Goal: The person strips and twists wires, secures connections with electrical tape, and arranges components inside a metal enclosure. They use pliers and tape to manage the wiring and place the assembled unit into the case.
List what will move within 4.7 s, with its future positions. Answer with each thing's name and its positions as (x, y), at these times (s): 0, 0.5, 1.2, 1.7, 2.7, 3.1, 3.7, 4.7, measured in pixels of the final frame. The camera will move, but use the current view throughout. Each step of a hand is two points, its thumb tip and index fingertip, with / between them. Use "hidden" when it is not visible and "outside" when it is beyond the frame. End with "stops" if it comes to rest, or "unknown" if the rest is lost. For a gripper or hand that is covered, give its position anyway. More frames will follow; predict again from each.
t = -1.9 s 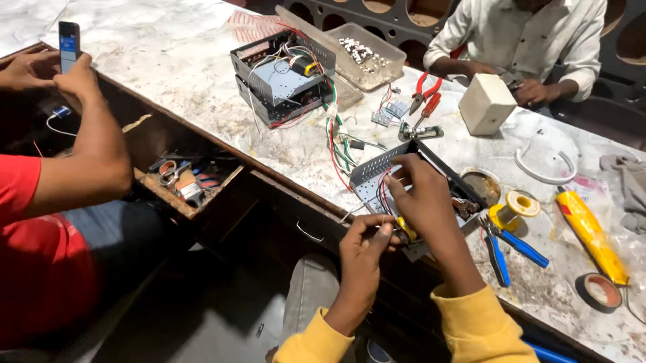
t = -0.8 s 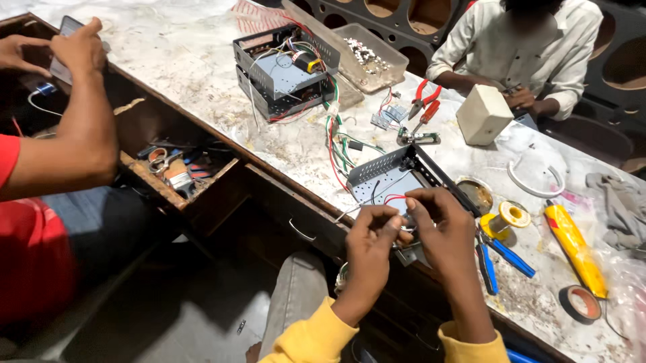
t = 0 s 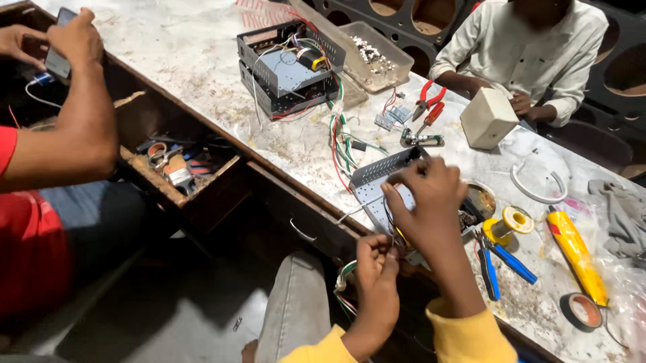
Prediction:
thin white and black wire pair: (393, 233) (433, 241) (441, 254) (439, 251) (440, 255) (439, 260) stops
left hand: (395, 251)/(391, 240) (424, 242)/(423, 235) (427, 258)/(433, 249) (425, 259)/(434, 245) (429, 259)/(439, 250) stops
right hand: (387, 190)/(395, 182) (442, 252)/(448, 243) (443, 259)/(466, 253) (449, 260)/(462, 246) (444, 268)/(451, 263) (453, 270)/(441, 271) (442, 270)/(443, 267) (451, 264)/(438, 271)

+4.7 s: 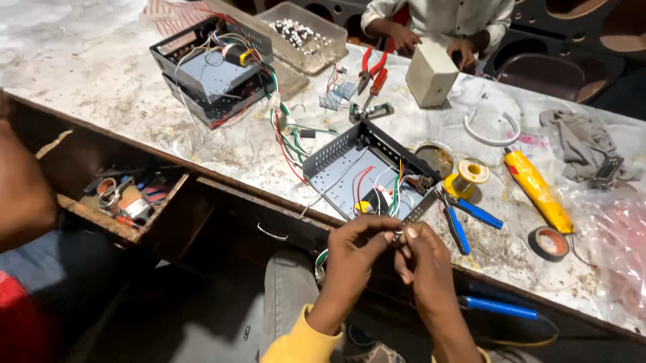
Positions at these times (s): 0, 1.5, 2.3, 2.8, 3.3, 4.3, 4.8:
thin white and black wire pair: (397, 232) (404, 242) (405, 244) (406, 245) (406, 246) (412, 251) (411, 250)
left hand: (388, 236)/(395, 224) (387, 249)/(402, 230) (390, 253)/(402, 234) (381, 251)/(398, 235) (387, 252)/(399, 240) (396, 260)/(401, 251) (397, 255)/(402, 248)
right hand: (412, 230)/(403, 241) (414, 245)/(422, 239) (411, 247)/(411, 248) (413, 260)/(418, 247) (412, 261)/(416, 249) (417, 254)/(423, 249) (428, 245)/(412, 250)

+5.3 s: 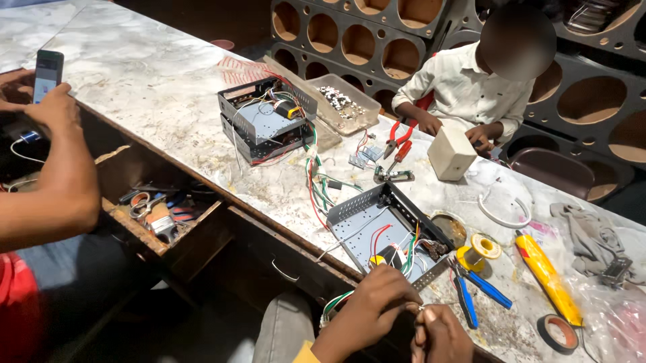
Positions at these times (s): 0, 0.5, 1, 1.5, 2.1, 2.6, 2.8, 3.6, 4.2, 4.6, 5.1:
thin white and black wire pair: (420, 308) (419, 302) (416, 302) (421, 288) (430, 303) (431, 299) (432, 301) (376, 243) (376, 241) (386, 245) (408, 258)
left hand: (412, 308)/(412, 302) (409, 302)/(411, 296) (408, 304)/(408, 298) (410, 285)/(408, 280) (416, 305)/(420, 293) (414, 304)/(420, 297) (412, 305)/(420, 297) (369, 233)/(375, 241) (374, 236)/(377, 245) (382, 243)/(387, 250) (404, 264)/(404, 259)
right hand: (429, 312)/(419, 317) (426, 308)/(435, 301) (426, 303)/(426, 303) (435, 289)/(436, 282) (424, 297)/(426, 297) (440, 295)/(443, 293) (435, 301)/(440, 294) (504, 289)/(493, 290) (500, 295)/(482, 295) (495, 294)/(477, 296) (477, 292)/(470, 295)

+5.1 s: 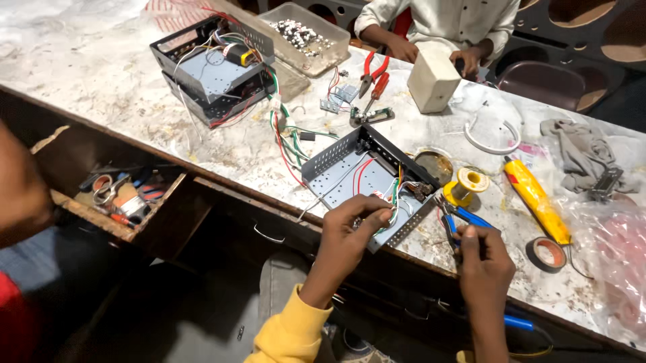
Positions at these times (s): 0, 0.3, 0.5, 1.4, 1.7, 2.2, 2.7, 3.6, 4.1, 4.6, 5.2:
round yellow flux tin: (433, 165) (433, 165) (433, 165) (433, 165) (433, 165) (433, 165) (433, 165) (429, 164) (462, 152) (397, 238) (422, 234)
yellow solder wire spool: (465, 187) (465, 187) (465, 187) (465, 187) (468, 183) (486, 189) hidden hidden hidden (483, 190) (483, 190)
thin white and black wire pair: (391, 208) (393, 211) (392, 210) (399, 226) (397, 230) (395, 225) (395, 229) (393, 226) (389, 218) (387, 210) (394, 212)
left hand: (386, 215)/(387, 210) (388, 216)/(388, 209) (386, 216)/(386, 210) (395, 230)/(392, 226) (395, 234)/(391, 229) (393, 228)/(393, 222) (393, 234)/(391, 229) (391, 232)/(388, 229) (386, 223)/(382, 220) (383, 217)/(376, 211) (388, 220)/(391, 213)
right hand: (468, 230)/(460, 234) (465, 231)/(458, 235) (464, 233)/(458, 236) (463, 197)/(478, 192) (447, 181)/(472, 173) (480, 195)/(501, 189) (454, 179)/(462, 145) (449, 192)/(443, 148) (450, 176)/(481, 123) (397, 254)/(425, 200) (428, 258)/(454, 202)

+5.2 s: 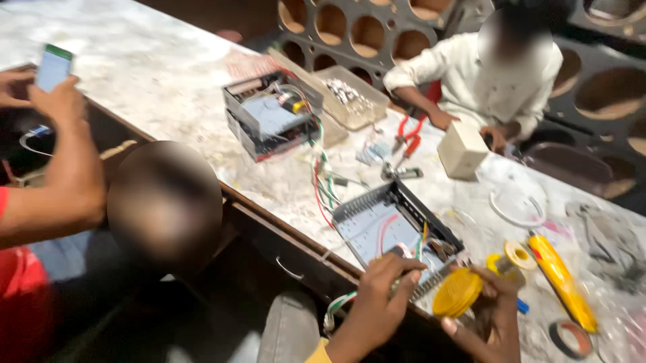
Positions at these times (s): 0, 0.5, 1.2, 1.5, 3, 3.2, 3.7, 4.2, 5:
round yellow flux tin: (457, 292) (466, 279) (446, 283) (442, 283) (462, 269) (456, 267) (448, 272) (458, 275) (466, 286)
thin red wire pair: (385, 229) (385, 229) (385, 229) (385, 229) (416, 248) (430, 253) (430, 256) (434, 260) (427, 266)
left hand: (414, 276)/(417, 270) (420, 276)/(414, 268) (421, 270)/(406, 261) (418, 268)/(404, 262) (411, 250)/(415, 250) (421, 259)/(424, 258) (426, 259)/(422, 259) (429, 265)/(426, 261) (420, 265)/(420, 273)
right hand: (447, 323)/(477, 270) (500, 296)/(466, 268) (479, 299)/(451, 265) (466, 300)/(445, 269) (487, 282)/(459, 248) (480, 282)/(453, 250) (470, 290)/(447, 256) (480, 292)/(456, 258) (510, 303)/(468, 262)

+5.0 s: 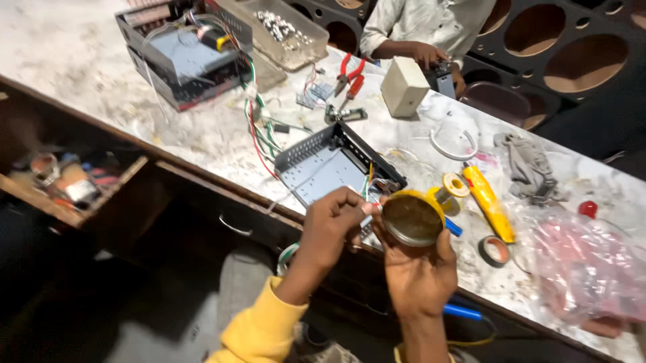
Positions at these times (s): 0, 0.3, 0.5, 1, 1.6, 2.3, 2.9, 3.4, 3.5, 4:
round yellow flux tin: (412, 218) (419, 216) (420, 218) (431, 216) (431, 214) (408, 212) (423, 223) (423, 227) (425, 228) (591, 219)
thin red wire pair: (374, 206) (378, 211) (381, 214) (390, 218) (389, 221) (384, 219) (393, 216) (391, 215) (393, 215) (397, 216)
left hand: (369, 206)/(370, 215) (371, 211)/(369, 217) (371, 216)/(370, 211) (366, 233)/(381, 210) (379, 226)/(380, 217) (377, 225)/(378, 224) (385, 221)/(384, 215) stops
right hand: (452, 230)/(415, 198) (460, 229)/(422, 198) (462, 226)/(418, 203) (470, 220)/(426, 202) (452, 230)/(432, 200) (405, 235)/(419, 202) (453, 241)/(424, 207) (456, 245)/(427, 211) (458, 244)/(428, 210) (603, 265)/(578, 231)

